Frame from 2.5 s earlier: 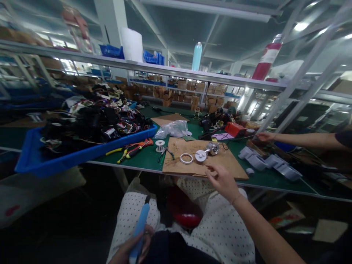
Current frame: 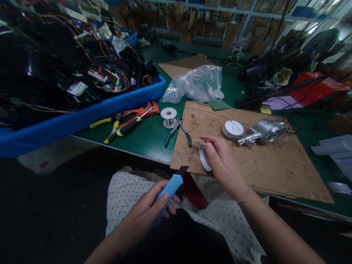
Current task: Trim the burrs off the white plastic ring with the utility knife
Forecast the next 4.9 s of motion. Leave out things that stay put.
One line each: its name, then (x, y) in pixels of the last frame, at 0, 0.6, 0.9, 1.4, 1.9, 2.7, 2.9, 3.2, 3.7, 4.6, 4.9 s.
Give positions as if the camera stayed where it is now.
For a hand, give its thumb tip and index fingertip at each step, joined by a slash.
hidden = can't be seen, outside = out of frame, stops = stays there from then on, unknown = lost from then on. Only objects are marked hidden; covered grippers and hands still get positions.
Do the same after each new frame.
white plastic ring: (205, 157) (203, 163) (199, 160) (198, 162) (197, 162) (199, 164) stops
light blue utility knife: (167, 196) (162, 176) (166, 171) (176, 165) (177, 163) (183, 162) (182, 163) (182, 163) (182, 165) (179, 166) (179, 166)
left hand: (168, 192)/(175, 186) (171, 172)/(171, 178) (181, 167)/(173, 171) (188, 163)/(178, 165) (188, 163)/(178, 165) (187, 165)/(180, 165) (186, 165)/(180, 166) (186, 164)/(182, 164) (188, 165)/(183, 165) (186, 167)/(178, 166) (186, 166)/(181, 163)
right hand: (206, 146)/(201, 141) (185, 177)/(193, 150) (184, 174)/(196, 149) (185, 176)/(198, 149) (183, 176)/(194, 149) (183, 178)/(194, 150) (184, 181)/(194, 151) (184, 184)/(195, 151) stops

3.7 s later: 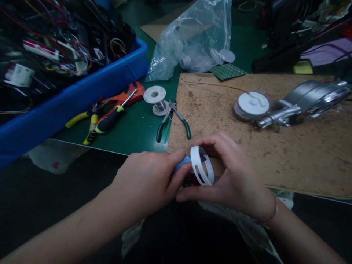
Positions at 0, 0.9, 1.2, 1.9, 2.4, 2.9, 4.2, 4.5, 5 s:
left hand: (187, 165)/(182, 163) (184, 168)/(175, 166) (184, 167)/(179, 160) (187, 168)/(179, 165) (188, 170)/(178, 172) (186, 166)/(178, 162) (187, 168)/(178, 168) (187, 169)/(178, 168) (183, 167)/(181, 159)
right hand: (180, 196)/(195, 150) (181, 198)/(196, 150) (180, 202)/(195, 149) (183, 206)/(197, 148) (184, 201)/(198, 149) (183, 205)/(197, 149) (180, 206)/(194, 151) (181, 210)/(194, 153) (182, 218)/(192, 155)

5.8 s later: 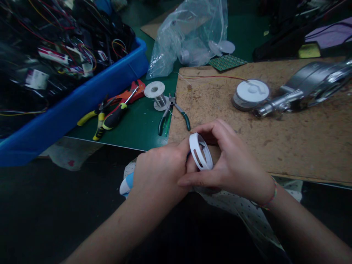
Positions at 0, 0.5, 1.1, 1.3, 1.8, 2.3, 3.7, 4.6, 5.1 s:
white plastic ring: (201, 152) (202, 151) (201, 151) (201, 153) (201, 154) (200, 154) (200, 152) (204, 148) (205, 144)
light blue utility knife: (130, 182) (130, 185) (127, 178) (127, 176) (125, 175) (129, 184) hidden (182, 160) (114, 200)
left hand: (193, 154)/(187, 155) (194, 154)/(188, 153) (196, 159)/(185, 162) (197, 159)/(183, 164) (196, 162)/(183, 165) (195, 156)/(187, 158) unknown
right hand: (179, 183)/(195, 137) (181, 179)/(195, 137) (181, 186)/(194, 139) (180, 188)/(194, 139) (181, 183)/(193, 139) (179, 190)/(192, 138) (185, 168)/(193, 140) (188, 168)/(196, 132) unknown

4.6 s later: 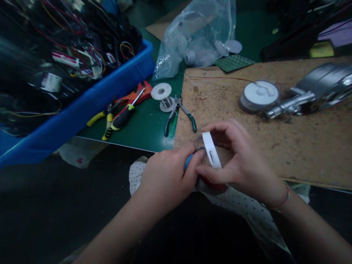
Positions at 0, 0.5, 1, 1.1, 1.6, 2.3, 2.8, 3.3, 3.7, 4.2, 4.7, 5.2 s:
white plastic ring: (211, 151) (212, 147) (213, 144) (216, 143) (220, 155) (217, 154) (212, 149) (214, 150) (212, 150) (213, 151) stops
light blue utility knife: (188, 162) (122, 199) (113, 196) (105, 202) (121, 203) (187, 160) (191, 153) (140, 154) (140, 154) (141, 152) (139, 152) (140, 160)
left hand: (198, 157)/(194, 161) (170, 161)/(168, 165) (156, 170)/(159, 157) (150, 174)/(156, 162) (164, 175)/(166, 167) (192, 158)/(190, 159) (199, 151)/(206, 140) (201, 150)/(198, 152) (201, 151)/(194, 151) (201, 152)/(195, 157) (201, 156)/(194, 161) (203, 149)/(198, 152)

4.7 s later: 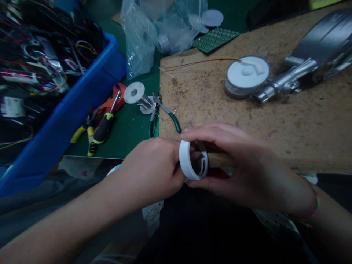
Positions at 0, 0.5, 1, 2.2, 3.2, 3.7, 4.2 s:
white plastic ring: (194, 160) (194, 159) (196, 159) hidden hidden hidden (283, 222)
light blue utility knife: (115, 169) (117, 179) (118, 178) hidden hidden hidden outside
left hand: (189, 160)/(184, 164) (189, 152)/(186, 153) (189, 154)/(187, 153) unknown
right hand: (193, 181)/(182, 146) (193, 186)/(184, 138) (196, 186)/(187, 139) unknown

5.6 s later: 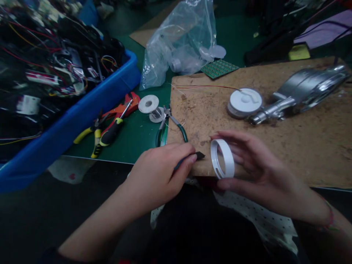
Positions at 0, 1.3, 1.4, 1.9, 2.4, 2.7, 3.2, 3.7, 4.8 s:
white plastic ring: (222, 159) (218, 160) (219, 161) (220, 163) (220, 165) (221, 165) (220, 165) (222, 168) (223, 168)
light blue utility knife: (179, 164) (190, 157) (191, 158) (146, 174) (145, 178) (144, 179) (192, 169) (192, 162) (192, 166)
left hand: (193, 159)/(191, 165) (202, 158)/(194, 154) (202, 158)/(196, 154) (200, 162)/(200, 153) (200, 161)/(198, 152) (202, 161)/(201, 153) (202, 163)/(203, 161) (203, 161)/(196, 153) (204, 166)/(204, 160)
right hand: (219, 189)/(217, 139) (215, 188)/(210, 143) (216, 188)/(211, 144) (219, 188)/(214, 149) (220, 188)/(216, 152) (220, 190)/(216, 152) (219, 191)/(216, 152) (221, 193)/(217, 155) (224, 191)/(216, 159)

